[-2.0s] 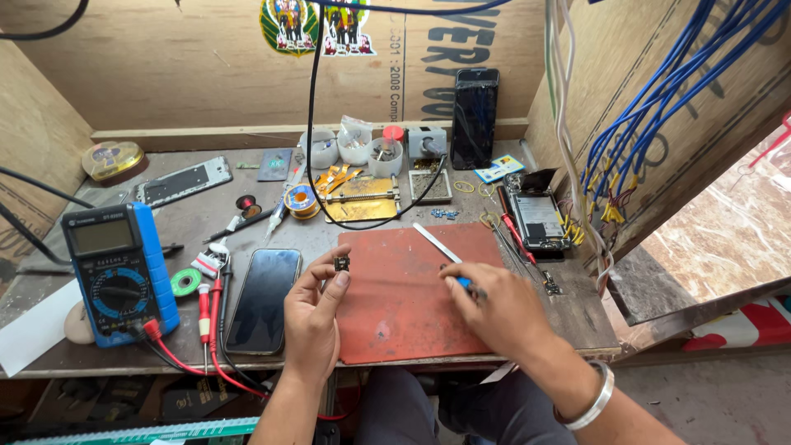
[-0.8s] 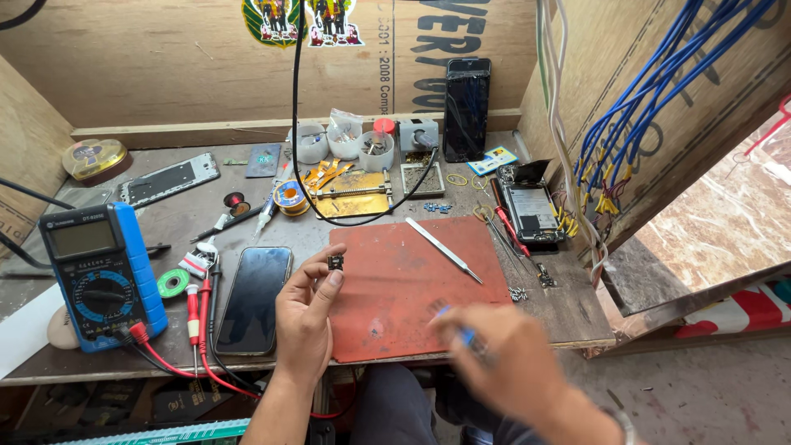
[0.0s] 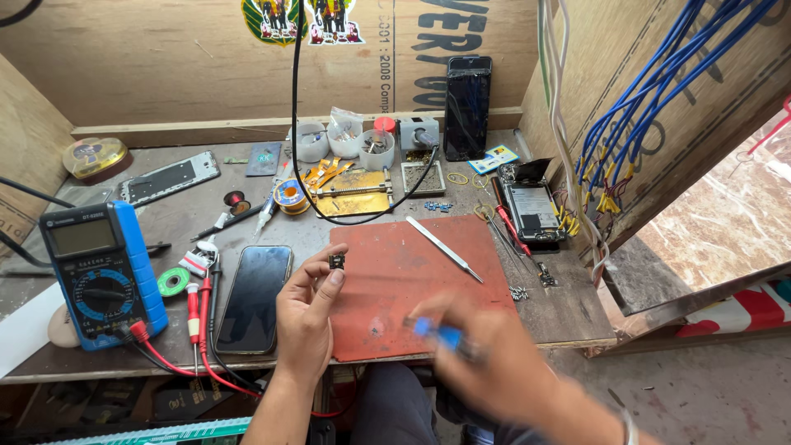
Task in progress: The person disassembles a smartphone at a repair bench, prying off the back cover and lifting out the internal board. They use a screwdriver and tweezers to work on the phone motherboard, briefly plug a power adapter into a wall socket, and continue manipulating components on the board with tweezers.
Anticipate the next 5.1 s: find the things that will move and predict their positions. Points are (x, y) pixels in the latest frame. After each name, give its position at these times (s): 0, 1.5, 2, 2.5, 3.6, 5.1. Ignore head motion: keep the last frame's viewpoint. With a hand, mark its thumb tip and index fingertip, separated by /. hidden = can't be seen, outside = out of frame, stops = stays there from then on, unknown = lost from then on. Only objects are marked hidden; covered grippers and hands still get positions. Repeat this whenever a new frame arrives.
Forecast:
small circuit board: (336, 261) (329, 263) (331, 264) (333, 264) (432, 308) (435, 310)
blue-handled brush: (445, 336) (504, 286) (533, 293) (557, 299) (496, 310) (494, 310)
left hand: (337, 274)/(336, 274) (331, 277)/(330, 273) (333, 278)/(332, 274) (334, 276)/(335, 275) (418, 314)/(414, 289) (418, 315)/(404, 305)
right hand: (441, 351)/(426, 325) (490, 293)/(486, 293) (518, 299)/(513, 307) (532, 304)/(532, 311) (473, 308)/(469, 295) (468, 311)/(469, 305)

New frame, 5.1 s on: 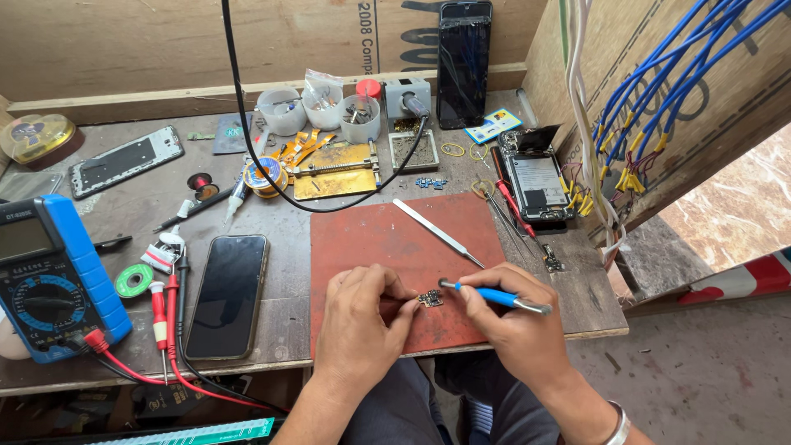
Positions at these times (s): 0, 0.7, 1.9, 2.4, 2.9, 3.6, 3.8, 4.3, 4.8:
small circuit board: (430, 299) (429, 299) (415, 278) (417, 288) stops
blue-handled brush: (494, 297) (489, 289) (498, 288) (492, 294) (478, 308) (475, 312) (473, 309) (479, 303) (465, 316)
right hand: (465, 299)/(467, 291) (461, 292)/(456, 287) (473, 282)/(470, 256) (470, 289)/(471, 261) (454, 300)/(456, 287) (452, 302)/(455, 292) (451, 304)/(452, 291) (452, 295)/(452, 281) (447, 309)/(444, 292)

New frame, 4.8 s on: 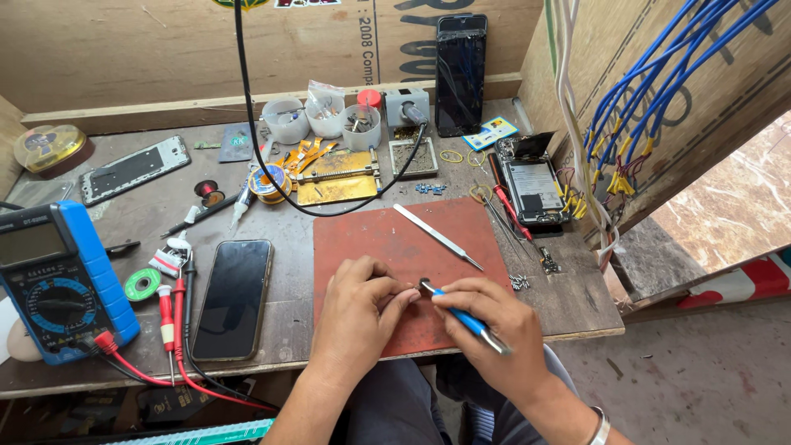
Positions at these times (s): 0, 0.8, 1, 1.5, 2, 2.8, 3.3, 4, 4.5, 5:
small circuit board: (419, 290) (422, 293) (422, 294) (370, 269) (291, 222) stops
blue-handled brush: (465, 316) (466, 311) (500, 281) (504, 287) (493, 290) (462, 180) (468, 199) stops
wooden drawer with red front: hidden hidden hidden hidden hidden (449, 362) (449, 362) (448, 360) (455, 413) (462, 430)
left hand: (413, 296)/(402, 292) (414, 297)/(402, 293) (413, 296)/(402, 292) (356, 268)/(353, 271) (297, 232)/(282, 217) (390, 354)/(366, 319) (380, 332)/(363, 309) (383, 331)/(366, 310) (384, 328)/(365, 307) (451, 434)/(455, 412)
right hand: (447, 311)/(444, 294) (443, 306)/(446, 292) (473, 267)/(464, 269) (480, 278)/(484, 268) (468, 281)/(472, 273) (465, 191)/(493, 188) (463, 352)/(454, 335) (439, 303)/(439, 304) (444, 425)/(453, 441) outside

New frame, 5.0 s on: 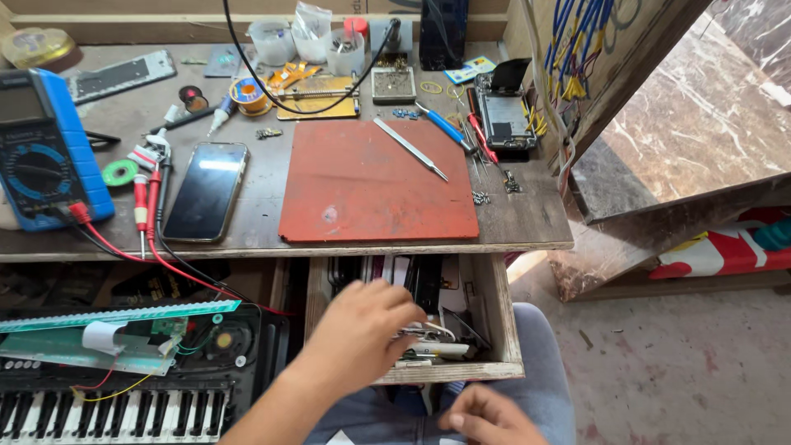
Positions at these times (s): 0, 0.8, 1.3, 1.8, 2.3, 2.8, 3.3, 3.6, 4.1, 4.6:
left hand: (409, 345)/(414, 326) (393, 374)/(386, 341) (377, 360)/(375, 341) (374, 359)/(367, 331) (378, 352)/(370, 329) (377, 347)/(373, 334) (381, 349)/(373, 333) (379, 349)/(372, 338) (381, 348)/(374, 337) (412, 406)/(396, 363)
right hand: (446, 409)/(446, 404) (477, 353)/(464, 334) (482, 326)/(466, 307) (483, 315)/(479, 295) (469, 302)/(449, 298) (445, 317)/(458, 302) (450, 315)/(449, 307) (447, 309)/(439, 301) (434, 332)/(444, 320) (457, 305)/(452, 294)

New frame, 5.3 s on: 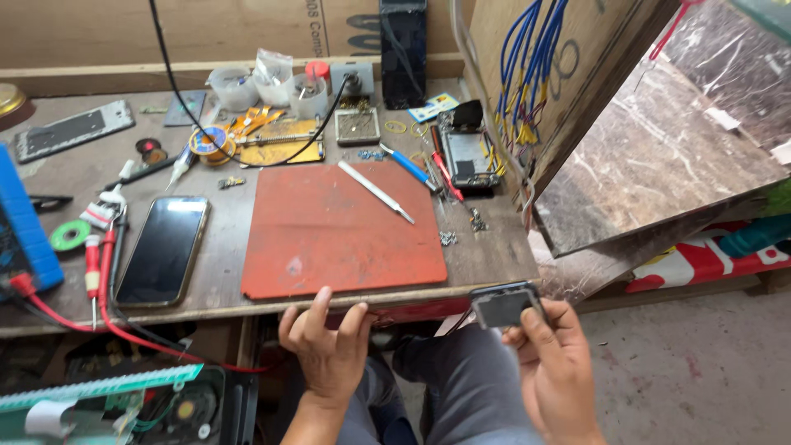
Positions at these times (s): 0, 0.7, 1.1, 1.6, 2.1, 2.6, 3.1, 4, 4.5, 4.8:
black phone motherboard cover: (507, 305) (409, 229) (357, 244) (355, 232) (339, 231) (343, 230) (341, 229) (346, 237) (342, 237) (341, 244)
left hand: (367, 315)/(360, 304) (371, 315)/(355, 310) (372, 277)/(330, 226) (367, 270)/(328, 186) (328, 260)/(329, 187) (352, 231)/(342, 200) (359, 226)/(341, 204) (377, 250)/(336, 199) (365, 259)/(327, 183) (357, 264)/(326, 187)
right hand: (532, 319)/(530, 311) (429, 238)/(431, 214) (384, 260)/(383, 245) (364, 274)/(378, 255) (396, 266)/(396, 256) (369, 250)/(369, 231) (377, 254)/(380, 237) (392, 232)/(389, 215) (379, 243)/(379, 238) (379, 255)/(374, 251)

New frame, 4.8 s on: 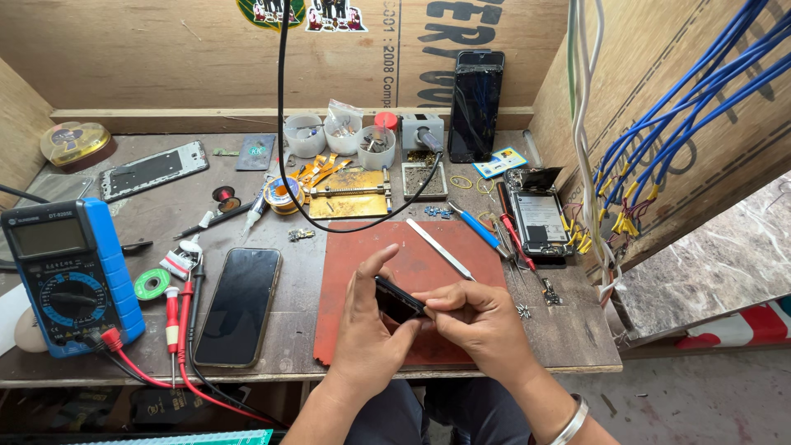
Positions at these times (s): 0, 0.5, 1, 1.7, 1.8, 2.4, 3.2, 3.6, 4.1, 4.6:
black phone motherboard cover: (399, 300) (407, 305) (412, 288) (399, 292) (402, 294) (410, 285) (408, 286) (405, 282) stops
left hand: (415, 322)/(392, 245) (422, 329)/(407, 259) (435, 320)/(396, 242) (416, 312)/(405, 251) (417, 319)/(403, 247) (419, 318)/(381, 238) (421, 309)/(406, 249) (416, 304)/(394, 250) (393, 288)/(369, 244) (399, 283)/(376, 255)
right hand: (436, 312)/(431, 308) (431, 319)/(435, 310) (441, 308)/(448, 286) (419, 296)/(407, 258) (425, 288)/(415, 262) (439, 277)/(438, 265) (427, 301)/(431, 288) (426, 290)/(430, 281) (425, 306)/(422, 279) (425, 308)/(427, 284)

